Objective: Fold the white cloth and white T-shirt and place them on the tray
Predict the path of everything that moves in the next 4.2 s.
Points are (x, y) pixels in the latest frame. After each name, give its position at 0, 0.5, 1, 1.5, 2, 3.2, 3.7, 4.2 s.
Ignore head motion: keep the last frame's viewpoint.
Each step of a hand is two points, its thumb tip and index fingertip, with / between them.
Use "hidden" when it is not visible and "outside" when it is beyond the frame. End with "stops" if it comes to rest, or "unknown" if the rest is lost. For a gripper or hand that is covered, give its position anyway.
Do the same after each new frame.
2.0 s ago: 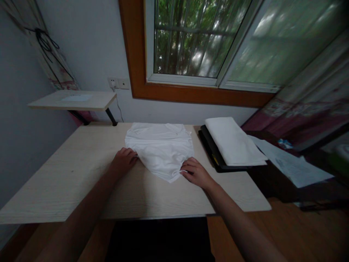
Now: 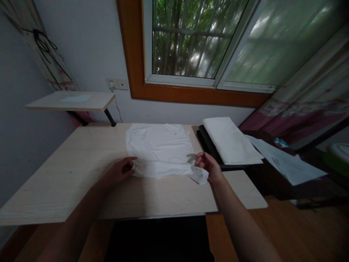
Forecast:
white T-shirt: (160, 150) (158, 154) (159, 157) (158, 160) (158, 160) (155, 150) stops
left hand: (133, 170)/(135, 160) (124, 162)/(123, 155) (119, 186)/(124, 165) (114, 191)/(122, 180) (128, 160)/(130, 156) (130, 142)/(131, 136) (124, 150)/(127, 142) (121, 160)/(127, 154)
right hand: (205, 153)/(197, 156) (200, 156)/(195, 158) (187, 177)/(188, 171) (199, 193)/(192, 171) (194, 181)/(189, 166) (178, 140)/(179, 134) (185, 145)/(184, 139) (191, 155)/(187, 150)

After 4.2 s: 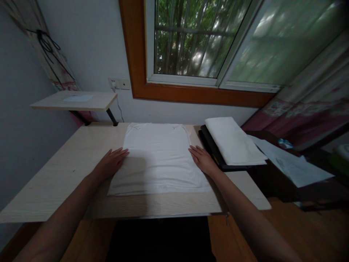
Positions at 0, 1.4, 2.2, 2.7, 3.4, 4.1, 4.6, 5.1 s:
white T-shirt: (158, 151) (156, 147) (157, 147) (157, 148) (157, 150) (157, 160) (157, 161) (157, 167)
left hand: (123, 160)/(129, 154) (119, 182)/(119, 181) (112, 184)/(113, 184) (114, 182)/(116, 183) (121, 172)/(118, 177) (122, 173)/(119, 178) (126, 168)/(125, 170) (123, 174)/(118, 179)
right hand: (193, 155)/(189, 150) (193, 176)/(194, 178) (208, 181)/(207, 182) (207, 181)/(205, 184) (192, 168)/(191, 169) (193, 171)/(196, 176) (192, 166)/(191, 167) (192, 173)/(197, 179)

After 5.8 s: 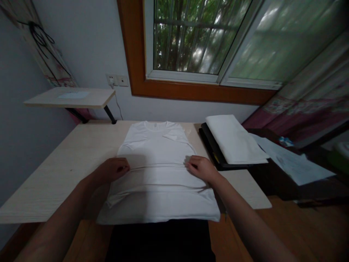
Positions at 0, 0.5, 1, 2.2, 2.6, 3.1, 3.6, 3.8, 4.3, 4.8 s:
white T-shirt: (158, 169) (158, 168) (159, 169) (159, 168) (159, 168) (157, 167) (157, 163) stops
left hand: (128, 168)/(128, 172) (140, 155)/(142, 156) (162, 143)/(167, 137) (166, 145)/(173, 142) (163, 143)/(167, 138) (138, 139)/(138, 134) (143, 133)/(140, 127) (143, 131)/(140, 125) (141, 130)/(140, 126) (134, 145)/(135, 138)
right hand: (187, 164)/(190, 169) (188, 146)/(187, 142) (187, 146)/(183, 139) (191, 149)/(189, 147) (187, 147)/(183, 145) (179, 142)/(176, 138) (177, 136)/(176, 130) (178, 134)/(176, 129) (183, 136)/(182, 132) (183, 145)/(182, 139)

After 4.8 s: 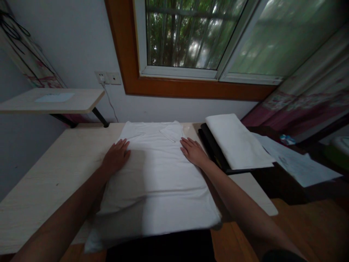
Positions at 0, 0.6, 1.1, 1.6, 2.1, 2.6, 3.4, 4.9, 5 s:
left hand: (129, 151)/(129, 143) (129, 143)/(130, 135) (145, 151)/(145, 143) (129, 160)/(130, 151) (127, 163)/(128, 152) stops
right hand: (183, 149)/(181, 142) (179, 141)/(178, 135) (166, 149)/(168, 141) (189, 153)/(189, 145) (194, 156)/(194, 148) (158, 160)/(160, 148) (194, 163)/(195, 154) stops

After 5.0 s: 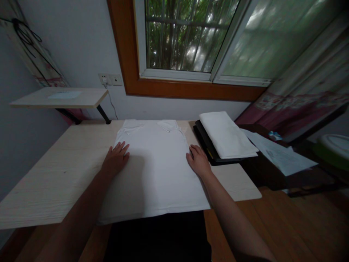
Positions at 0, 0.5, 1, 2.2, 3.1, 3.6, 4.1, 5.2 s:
white T-shirt: (153, 162) (153, 162) (153, 162) (153, 163) (154, 168) stops
left hand: (128, 154)/(129, 146) (128, 154)/(129, 146) (128, 154)/(129, 146) (127, 159)/(131, 154) (127, 167)/(128, 167) (133, 163)/(137, 155) (131, 171)/(136, 162) (161, 148)/(164, 141)
right hand: (189, 154)/(189, 147) (189, 154)/(189, 151) (191, 154)/(190, 153) (187, 158)/(185, 155) (185, 162)/(188, 166) (180, 157)/(179, 157) (181, 160)/(182, 161) (179, 155)/(176, 155)

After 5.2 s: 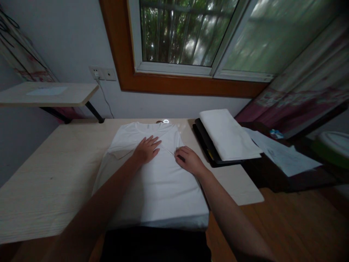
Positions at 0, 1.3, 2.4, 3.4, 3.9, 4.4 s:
white T-shirt: (149, 172) (149, 172) (148, 172) (148, 172) (149, 168) (149, 164)
left hand: (158, 150)/(161, 142) (154, 148)/(156, 141) (153, 147)/(155, 141) (129, 144)/(126, 136) unknown
right hand: (177, 158)/(174, 157) (176, 159)/(171, 156) (169, 149)/(168, 142) (165, 141)/(165, 133) (165, 136)/(166, 129) (164, 133)/(165, 126)

